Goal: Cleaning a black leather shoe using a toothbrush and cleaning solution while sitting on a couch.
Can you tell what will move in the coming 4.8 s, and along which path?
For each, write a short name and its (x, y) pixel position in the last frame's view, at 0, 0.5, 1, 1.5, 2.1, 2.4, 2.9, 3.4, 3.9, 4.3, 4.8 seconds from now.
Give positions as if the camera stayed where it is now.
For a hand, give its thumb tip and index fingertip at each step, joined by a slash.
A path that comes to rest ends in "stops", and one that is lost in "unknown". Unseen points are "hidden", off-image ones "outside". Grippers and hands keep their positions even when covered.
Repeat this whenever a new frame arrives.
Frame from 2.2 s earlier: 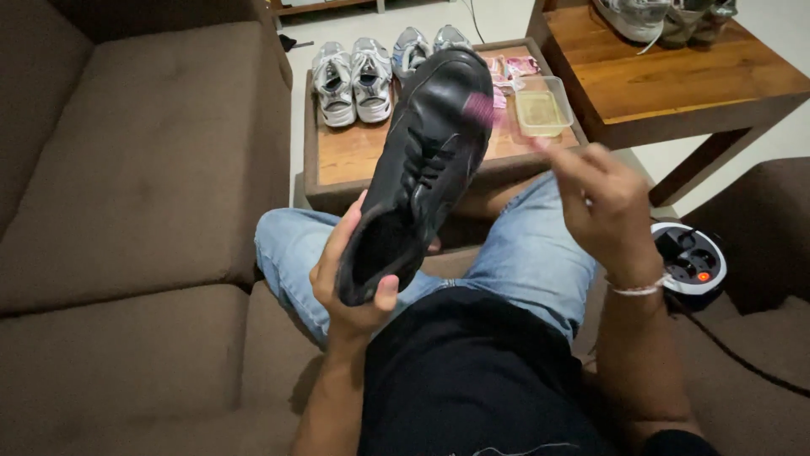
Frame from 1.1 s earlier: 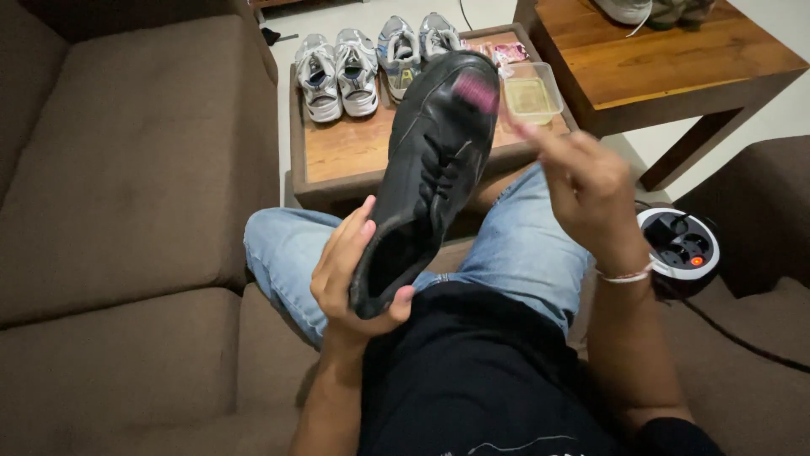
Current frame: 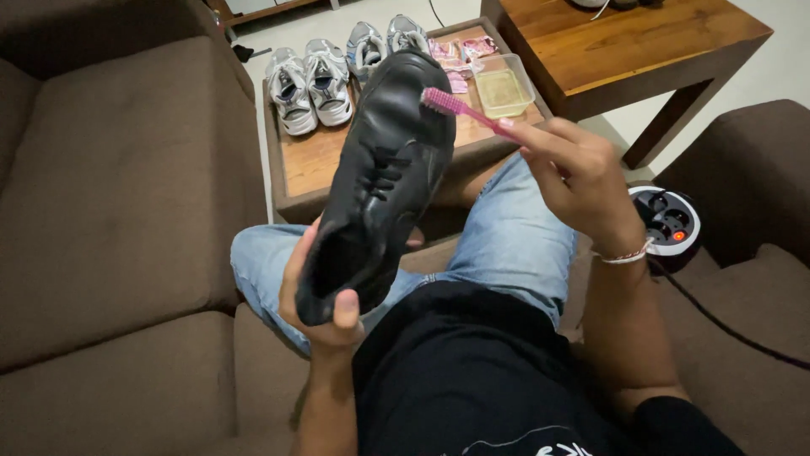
black leather shoe: (382, 181) (355, 179) (347, 181) (365, 181) (370, 182) (377, 184) (373, 182) (361, 180) stops
pink toothbrush: (481, 119) (470, 124) (432, 157) (428, 196) (438, 171) (431, 193) (433, 181) (427, 202) (424, 226) (432, 177) (424, 204)
left hand: (350, 296)/(310, 230) (301, 281)/(279, 218) (283, 274)/(279, 209) (298, 270)/(302, 207) (305, 273)/(313, 208) (305, 274)/(322, 204) (305, 273)/(317, 211) (289, 278)/(306, 210) (276, 277)/(300, 208) stops
right hand: (524, 147)/(499, 127) (509, 160)/(483, 144) (477, 181)/(442, 170) (479, 207)/(446, 198) (488, 206)/(458, 182) (483, 215)/(450, 197) (487, 209)/(455, 189) (485, 217)/(450, 203) (479, 224)/(445, 214) (481, 205)/(451, 186) (475, 218)/(444, 205)

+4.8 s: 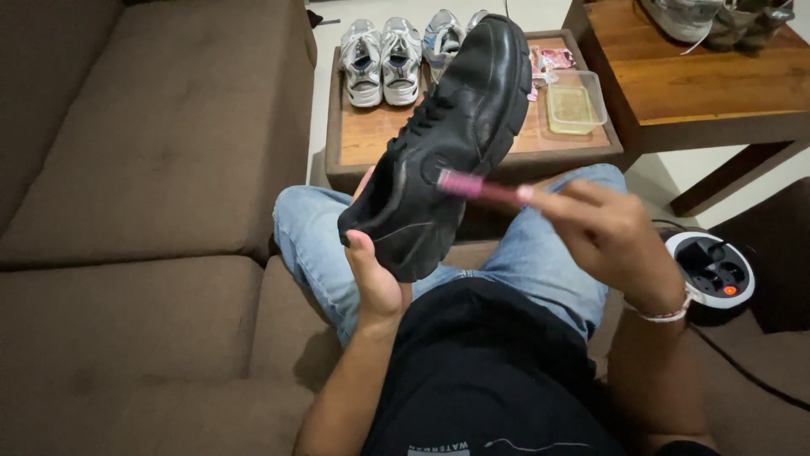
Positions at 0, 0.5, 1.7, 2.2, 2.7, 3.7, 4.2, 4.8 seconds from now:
black leather shoe: (442, 152) (458, 154) (445, 151) (439, 148) (440, 148) (443, 153) (404, 165) (404, 174)
pink toothbrush: (499, 193) (484, 200) (542, 156) (495, 185) (493, 179) (477, 186) (583, 104) (583, 111)
left hand: (350, 231)/(373, 172) (374, 243)/(385, 176) (358, 238)/(373, 170) (355, 236)/(373, 169) (357, 232)/(373, 174) (362, 235)/(371, 170) (340, 213)/(362, 185) (361, 188)/(360, 178)
right hand: (545, 218)/(523, 196) (528, 224)/(505, 202) (579, 193)/(564, 164) (539, 215)/(514, 195) (533, 215)/(511, 189) (523, 220)/(487, 203) (592, 141)/(584, 108) (586, 127)/(582, 113)

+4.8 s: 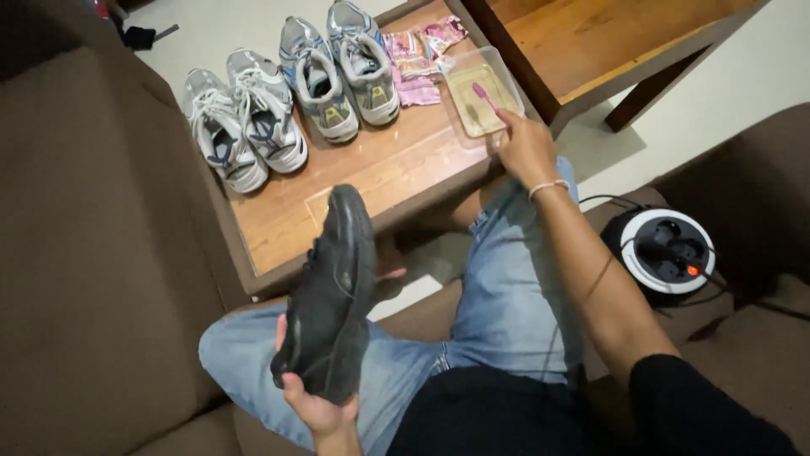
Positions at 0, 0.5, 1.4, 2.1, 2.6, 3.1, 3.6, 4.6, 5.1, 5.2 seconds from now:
black leather shoe: (329, 298) (339, 252) (325, 275) (350, 440) outside outside outside outside outside outside
pink toothbrush: (496, 110) (480, 115) (400, 261) (433, 391) (425, 441) (437, 438) (465, 385) (478, 432) (486, 399) (489, 369)
left hand: (287, 369)/(282, 319) (306, 320)/(289, 282) (281, 379)/(264, 311) outside outside outside outside outside outside outside
right hand: (506, 131)/(495, 110) (497, 146)/(481, 119) (459, 271)/(421, 269) (498, 395)/(466, 414) (489, 427)/(454, 455) (503, 419)/(472, 440) (519, 400)/(494, 401) (534, 413)/(507, 426) (552, 390)/(522, 399) (558, 378)/(531, 389)

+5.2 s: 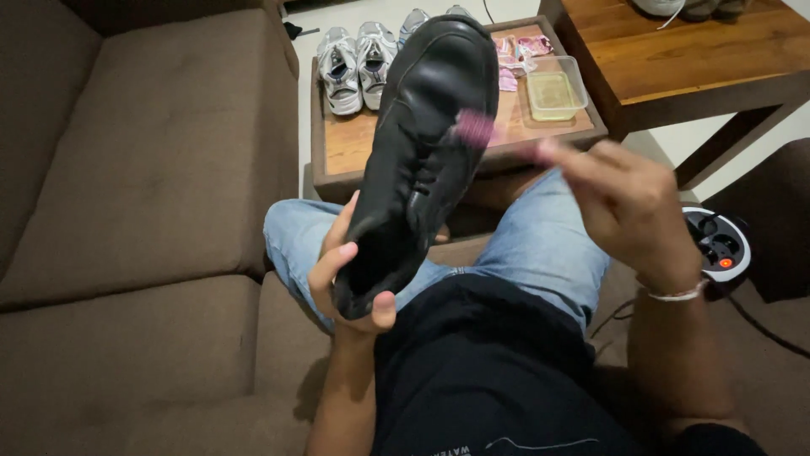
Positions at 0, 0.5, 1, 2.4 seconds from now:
black leather shoe: (420, 162) (450, 175) (441, 166) (407, 136)
pink toothbrush: (516, 142) (519, 141) (517, 137) (570, 98)
left hand: (387, 287)/(356, 247) (419, 295)/(395, 259) (418, 279)/(395, 250) (390, 165)/(379, 181)
right hand: (567, 174)/(546, 148) (563, 164)/(548, 140) (563, 166)/(544, 137) (577, 121)/(570, 100)

